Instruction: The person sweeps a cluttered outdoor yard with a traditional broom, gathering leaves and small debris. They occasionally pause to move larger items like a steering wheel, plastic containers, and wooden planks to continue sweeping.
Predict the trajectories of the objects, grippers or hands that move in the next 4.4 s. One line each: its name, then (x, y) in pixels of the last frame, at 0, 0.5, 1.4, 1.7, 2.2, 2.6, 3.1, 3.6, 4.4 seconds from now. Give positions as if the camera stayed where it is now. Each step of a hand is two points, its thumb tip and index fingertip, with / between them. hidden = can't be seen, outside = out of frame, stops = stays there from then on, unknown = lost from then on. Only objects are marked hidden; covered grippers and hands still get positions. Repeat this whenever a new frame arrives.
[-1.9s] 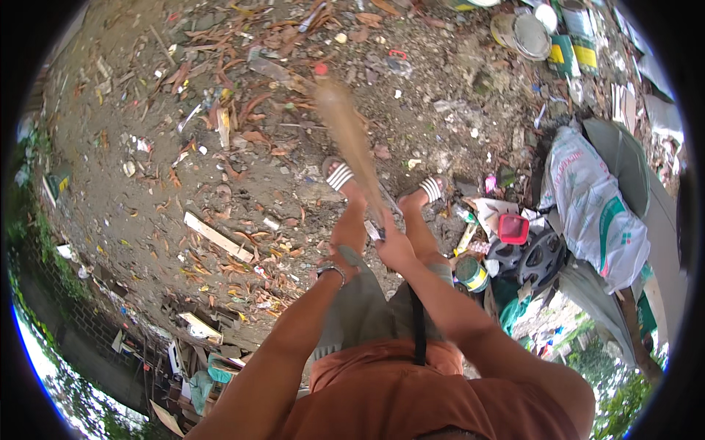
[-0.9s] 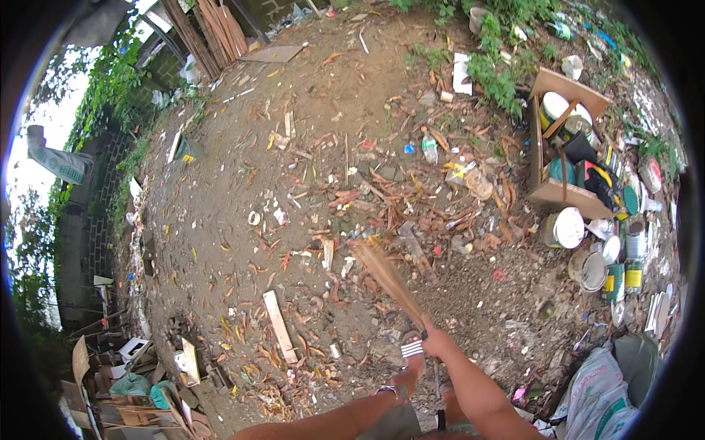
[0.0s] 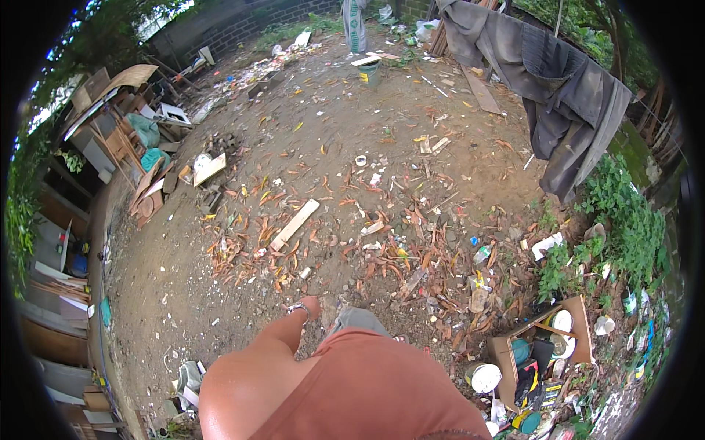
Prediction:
brown stick broom: (425, 324) (449, 349) (437, 335) (433, 313) (452, 302) (456, 311) (429, 314) (379, 247) (473, 305)
left hand: (315, 317)/(312, 313) (319, 304)/(319, 299) (328, 323)/(328, 300) (332, 320)/(330, 299) (333, 321)/(330, 302) (335, 321)/(330, 302) (338, 319)/(334, 300) (339, 316)/(334, 299) (345, 309)/(339, 292)
right hand: (451, 379)/(452, 380) (433, 390)/(437, 386) (408, 351)/(423, 353) (410, 339)/(425, 336) (433, 320)/(444, 312) (428, 334)/(444, 329) (403, 335)/(417, 337) (377, 287)/(388, 278) (450, 303)/(463, 306)

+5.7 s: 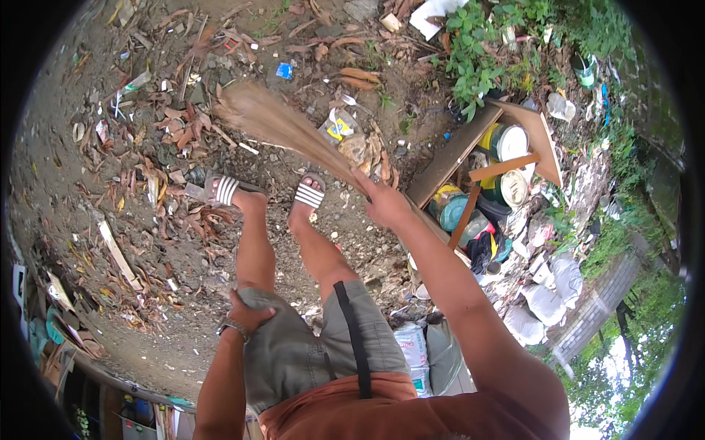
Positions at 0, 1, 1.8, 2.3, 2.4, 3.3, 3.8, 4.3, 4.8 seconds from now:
brown stick broom: (303, 137) (319, 52) (259, 56) (245, 93) (273, 130) (199, 171) (175, 85) (194, 39) outside
left hand: (272, 313)/(224, 289) (250, 298)/(215, 274) (247, 289)/(215, 270) (241, 284)/(212, 269) (241, 283)/(212, 269) (242, 276)/(217, 261) (231, 256)/(209, 253) (236, 215)/(216, 229) (165, 133)/(149, 155)
right hand: (373, 205)/(366, 171) (337, 96)/(342, 66) (276, 129)/(282, 91) (247, 163)/(257, 124) (256, 176)/(268, 139) (187, 216)/(202, 174) (164, 121)/(177, 106) (208, 64)/(212, 49) outside

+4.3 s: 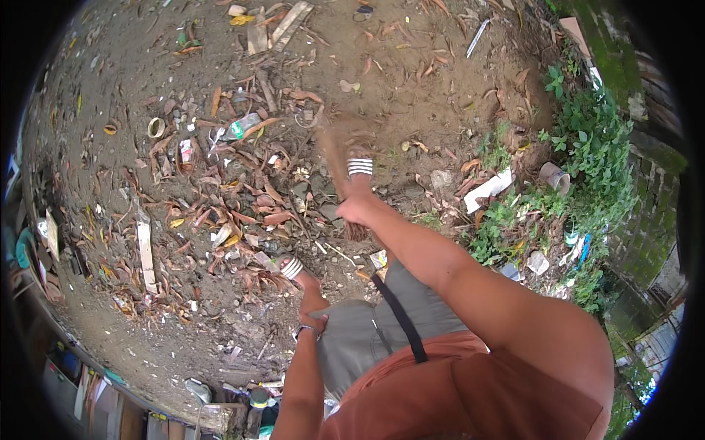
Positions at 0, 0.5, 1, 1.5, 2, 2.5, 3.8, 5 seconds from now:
brown stick broom: (337, 167) (407, 112) (431, 103) (499, 102) (487, 85) (480, 34) outside outside
left hand: (329, 316)/(300, 312) (325, 273)/(290, 265) (359, 197)/(308, 165) (368, 160)/(321, 129) (367, 148)/(320, 122) (381, 104)/(325, 91) (462, 74)/(419, 108) (438, 72)/(396, 102)
right hand: (346, 208)/(347, 186) (405, 147)/(408, 128) (431, 137)/(434, 119) (482, 114)/(484, 114) (471, 96)/(476, 90) (472, 49)/(474, 46) outside (325, 2)/outside

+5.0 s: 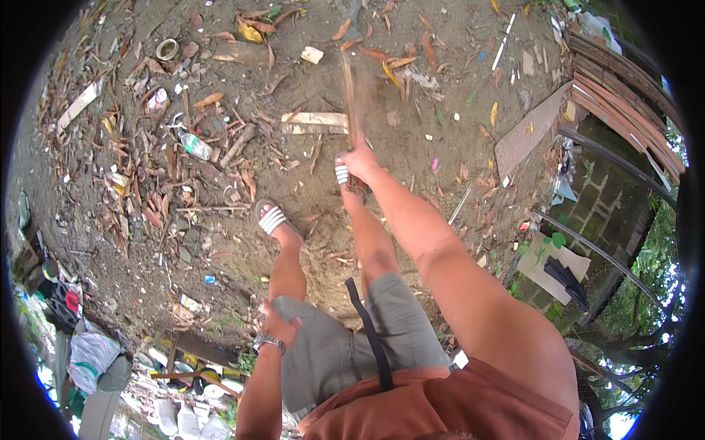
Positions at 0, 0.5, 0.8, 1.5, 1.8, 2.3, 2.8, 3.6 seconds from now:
brown stick broom: (352, 110) (416, 120) (422, 84) (312, 218) (354, 74) (343, 73) (247, 129) (286, 109)
left hand: (298, 322)/(260, 299) (323, 318)/(280, 305) (318, 326)/(272, 324) (331, 327)/(287, 329) (334, 326)/(294, 330) (334, 326)/(297, 330) (335, 325)/(299, 330) (328, 315)/(298, 323)
right hand: (349, 162)/(360, 141) (398, 145)/(402, 135) (414, 133)/(432, 115) (367, 228)/(349, 197) (382, 130)/(382, 94) (371, 153)/(366, 114) (292, 154)/(281, 124) (345, 164)/(336, 120)

